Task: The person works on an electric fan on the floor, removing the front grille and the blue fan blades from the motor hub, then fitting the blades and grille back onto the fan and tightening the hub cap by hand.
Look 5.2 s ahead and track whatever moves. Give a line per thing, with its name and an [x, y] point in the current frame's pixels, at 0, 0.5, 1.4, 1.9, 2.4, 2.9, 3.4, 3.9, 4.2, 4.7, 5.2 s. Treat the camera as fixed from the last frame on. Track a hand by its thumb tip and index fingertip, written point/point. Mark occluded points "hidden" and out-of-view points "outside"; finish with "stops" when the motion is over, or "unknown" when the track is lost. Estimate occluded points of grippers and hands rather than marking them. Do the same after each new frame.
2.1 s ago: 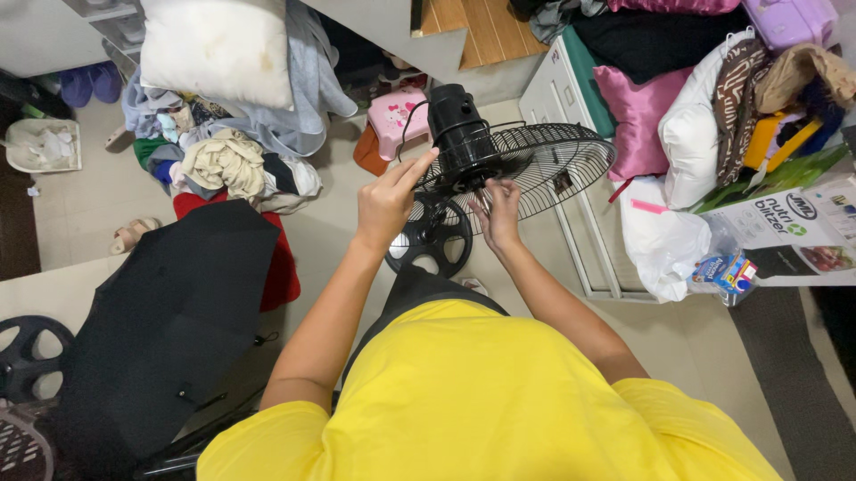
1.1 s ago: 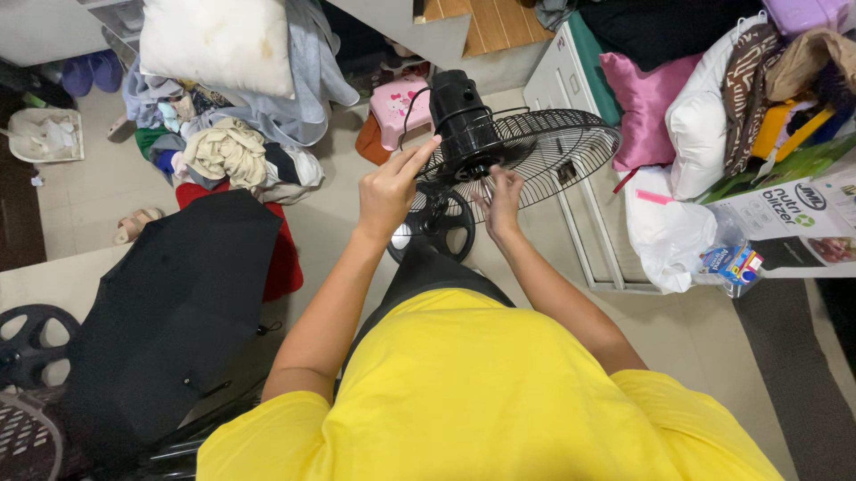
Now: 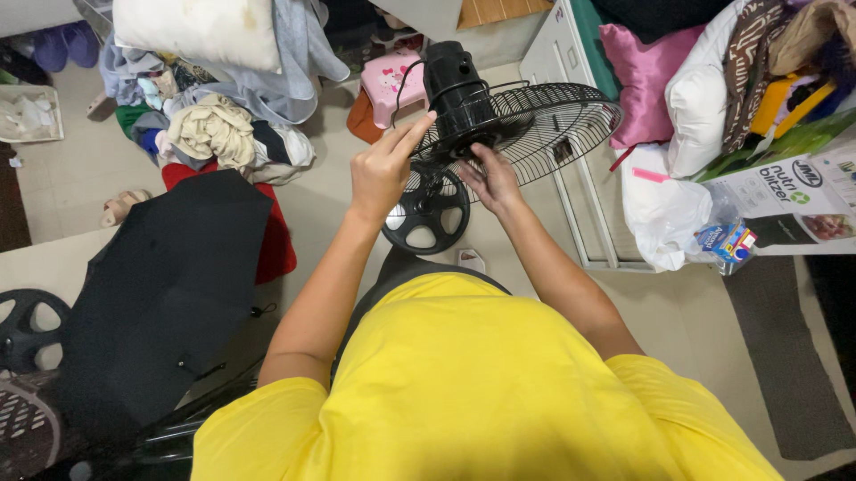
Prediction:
black wire fan grille: [508, 136] [506, 134] [508, 133] [506, 137] [510, 142] [512, 163] [501, 207] [422, 316] [367, 409] outside outside
black plastic locking nut: [469, 150] [470, 147] [479, 150] [504, 182] [563, 154] [570, 152] [560, 169] [493, 218] [406, 302] [355, 421] outside
left hand: [401, 147]/[430, 112] [398, 146]/[428, 110] [400, 143]/[429, 109] [398, 142]/[426, 110] [404, 159]/[425, 124] [425, 186]/[431, 162] [410, 251]/[403, 240] [322, 416]/[317, 408] outside outside outside
right hand: [474, 140]/[468, 139] [458, 163]/[473, 144] [467, 166]/[483, 143] [496, 191]/[508, 163] [552, 147]/[556, 132] [554, 147]/[554, 132] [543, 165]/[538, 155] [482, 218]/[468, 210] [400, 281]/[381, 299] [344, 421]/[325, 426] outside

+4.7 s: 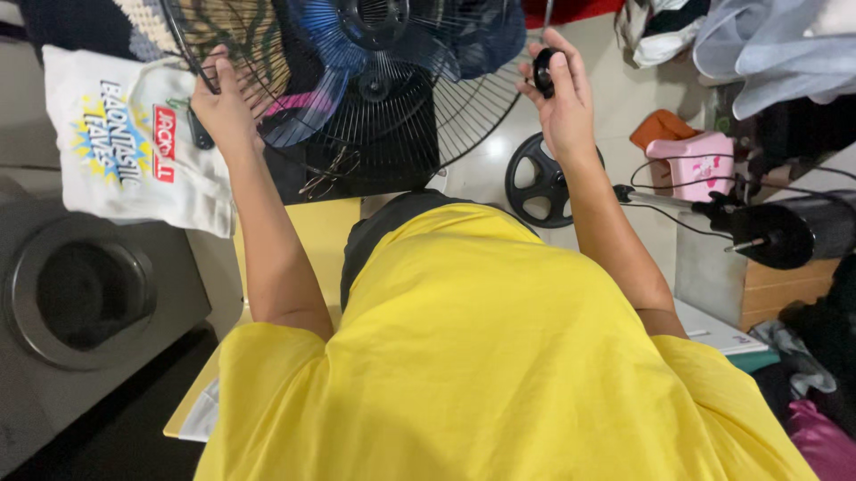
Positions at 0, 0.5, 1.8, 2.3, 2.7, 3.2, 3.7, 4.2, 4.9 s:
black wire fan grille: [372, 47] [302, 37] [299, 5] [304, 13] [308, 12] [308, 2] outside [592, 35] [725, 224]
black plastic locking nut: [546, 72] [473, 46] [368, 56] [393, 46] [402, 26] outside outside [676, 150] [693, 307]
left hand: [215, 45]/[222, 34] [193, 72]/[198, 66] [236, 77]/[184, 52] [230, 77]/[181, 102] [243, 77]/[264, 81] [254, 102]/[246, 91] [249, 54]/[243, 34] outside [696, 78]/[698, 76]
right hand: [562, 58]/[551, 34] [473, 32]/[466, 9] [359, 80]/[343, 35] [381, 67]/[372, 15] [366, 85]/[339, 35] [392, 12]/outside [542, 0]/outside [659, 151]/[702, 139] [676, 297]/[713, 314]

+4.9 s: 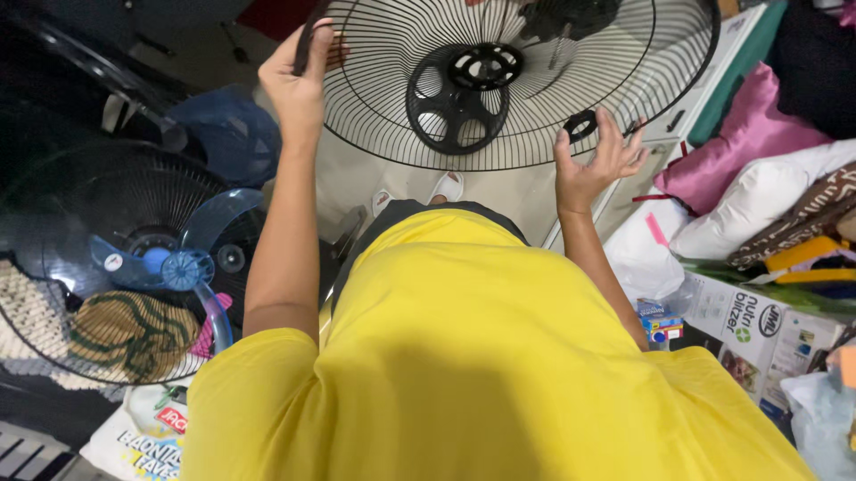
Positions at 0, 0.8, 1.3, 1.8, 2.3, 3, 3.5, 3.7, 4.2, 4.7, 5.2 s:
black wire fan grille: [502, 64] [584, 57] [587, 30] [594, 15] [598, 8] [602, 8] [601, 12] [599, 14] [601, 7] outside outside
black plastic locking nut: [580, 126] [559, 101] [555, 82] [547, 66] [542, 67] [543, 58] [554, 57] [550, 57] [547, 50] [561, 24] [564, 21]
left hand: [324, 34]/[329, 24] outside outside outside outside outside outside outside outside outside outside
right hand: [562, 133]/[600, 112] [548, 117]/[573, 88] [543, 95]/[572, 67] [532, 78]/[566, 55] [524, 76]/[561, 61] [525, 65]/[564, 53] [536, 63]/[575, 48] [532, 63]/[570, 51] [530, 57]/[570, 44] [540, 30]/[580, 22] [545, 21]/[586, 18]

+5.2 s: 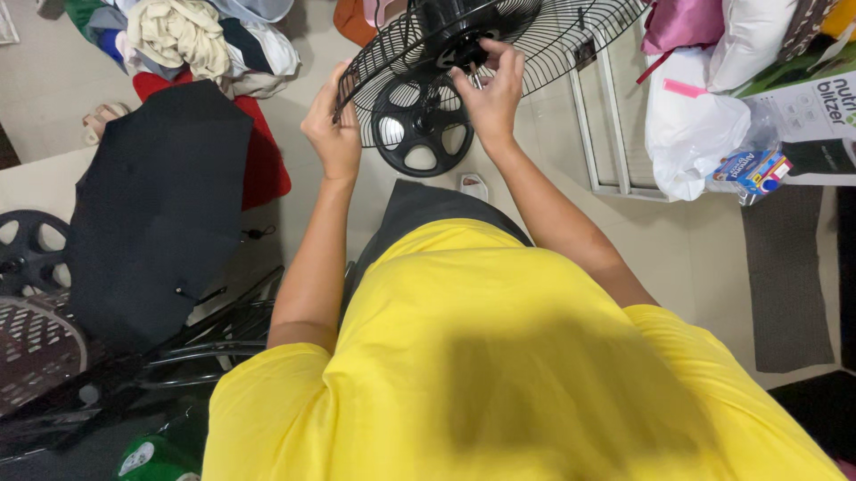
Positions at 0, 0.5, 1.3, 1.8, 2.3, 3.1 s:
right hand: [454, 71]/[484, 43] [453, 69]/[484, 44] [489, 36]/[459, 60] [457, 67]/[491, 46] [491, 34]/[462, 56] [494, 31]/[474, 46]

